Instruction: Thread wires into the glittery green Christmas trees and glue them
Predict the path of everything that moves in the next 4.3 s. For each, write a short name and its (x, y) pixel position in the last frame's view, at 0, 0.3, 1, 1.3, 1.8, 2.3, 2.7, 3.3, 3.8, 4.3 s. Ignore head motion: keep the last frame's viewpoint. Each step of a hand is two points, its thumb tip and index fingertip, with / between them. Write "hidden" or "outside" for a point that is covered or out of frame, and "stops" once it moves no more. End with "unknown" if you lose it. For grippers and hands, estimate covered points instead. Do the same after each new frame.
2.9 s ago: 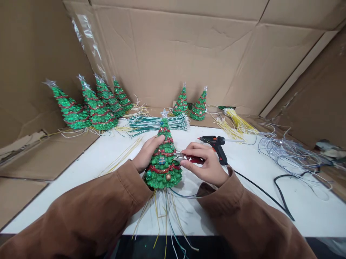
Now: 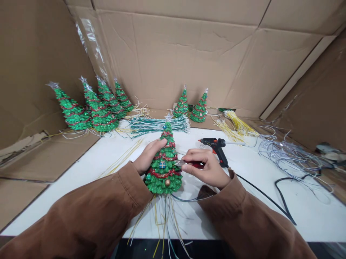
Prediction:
glittery green Christmas tree with wires: (165, 164) (162, 156) (158, 154) (161, 158) (164, 160) (166, 162) (166, 162) (166, 163) stops
red thread snips: (192, 164) (192, 160) (192, 155) stops
black hot glue gun: (216, 145) (216, 145) (215, 145) (213, 139) (207, 151) stops
left hand: (168, 140)/(173, 148) (160, 134)/(166, 144) (157, 131)/(160, 136) (160, 134)/(163, 136) (163, 137)/(169, 144) (164, 139)/(170, 149) (165, 139)/(171, 148) (165, 140)/(171, 147) (165, 141)/(172, 149) (166, 142)/(173, 150)
right hand: (180, 167)/(179, 167) (187, 151)/(186, 152) (211, 153)/(221, 152) (204, 145)/(205, 144) (197, 157)/(197, 157) (199, 159)/(202, 160) stops

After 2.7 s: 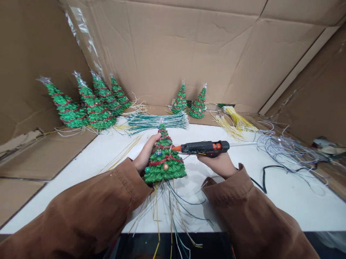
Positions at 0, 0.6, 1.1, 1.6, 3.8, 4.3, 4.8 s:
glittery green Christmas tree with wires: (164, 158) (165, 159) (165, 160) (165, 161) (164, 156) (172, 162) (175, 177)
black hot glue gun: (205, 148) (205, 148) (204, 148) (206, 148) (210, 141) stops
left hand: (163, 135)/(169, 145) (163, 136)/(169, 143) (163, 137)/(170, 146) (164, 138)/(171, 146) (159, 136)/(164, 142) (164, 144)/(170, 150) (164, 156)/(166, 156)
right hand: (198, 155)/(199, 154) (198, 155)/(201, 155) (198, 154)/(199, 153) (199, 156)/(200, 155) (210, 153)/(217, 155) (179, 174)/(181, 190) (186, 193)/(185, 210)

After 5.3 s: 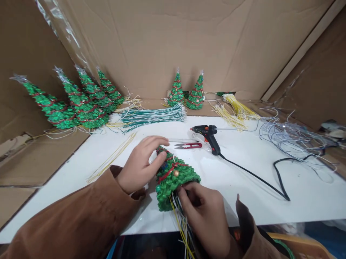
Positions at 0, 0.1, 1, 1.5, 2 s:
left hand: (167, 153)/(172, 148) (176, 165)/(177, 152) (178, 187)/(176, 159) (179, 188)/(180, 159) (177, 189)/(177, 160)
right hand: (181, 188)/(181, 203) (182, 187)/(183, 202) (180, 190)/(178, 203) (178, 193)/(179, 207) (179, 197)/(180, 215)

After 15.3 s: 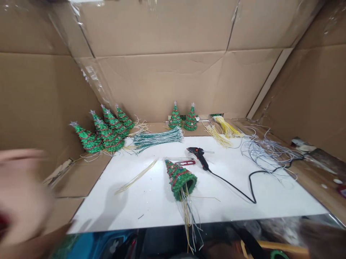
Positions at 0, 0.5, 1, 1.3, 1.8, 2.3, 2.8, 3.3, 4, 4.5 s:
glittery green Christmas tree with wires: (180, 178) (177, 176) (173, 173) (172, 168) (172, 168) (172, 168) (172, 168) (172, 168) (173, 173) (162, 165)
thin yellow wire: hidden hidden hidden (158, 140) (160, 140) (161, 142) (174, 128) (181, 126) (209, 111) (209, 110)

